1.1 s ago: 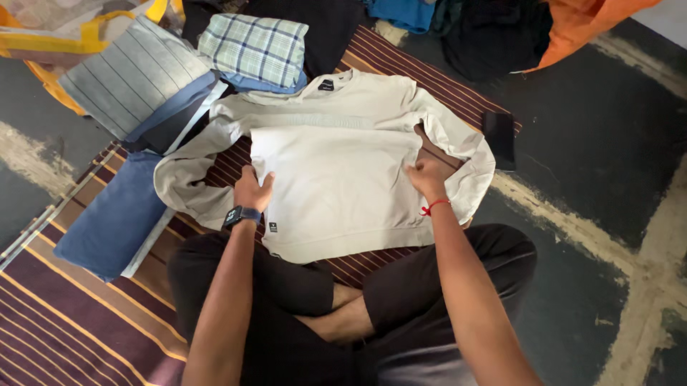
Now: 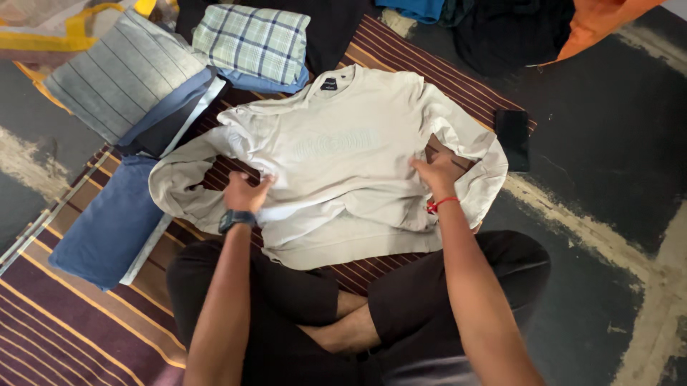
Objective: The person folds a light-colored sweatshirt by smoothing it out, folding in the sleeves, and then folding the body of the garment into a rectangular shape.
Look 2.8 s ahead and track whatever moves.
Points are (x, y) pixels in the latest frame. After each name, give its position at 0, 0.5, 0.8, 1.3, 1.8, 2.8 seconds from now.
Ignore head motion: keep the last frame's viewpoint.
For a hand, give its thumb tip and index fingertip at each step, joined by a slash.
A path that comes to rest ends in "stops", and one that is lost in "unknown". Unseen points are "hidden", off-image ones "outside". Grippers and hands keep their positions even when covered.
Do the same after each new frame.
light beige sweatshirt: (335, 161) (337, 179) (338, 181) (340, 182) (341, 166) (335, 159)
left hand: (271, 177)/(247, 181) (266, 198)/(252, 193) (269, 180)/(252, 176) (288, 143)/(284, 122) (269, 108)/(253, 104) (277, 148)/(248, 144)
right hand: (409, 160)/(421, 161) (417, 181)/(426, 170) (408, 172)/(419, 161) (402, 118)/(410, 105) (432, 101)/(441, 91) (395, 133)/(401, 123)

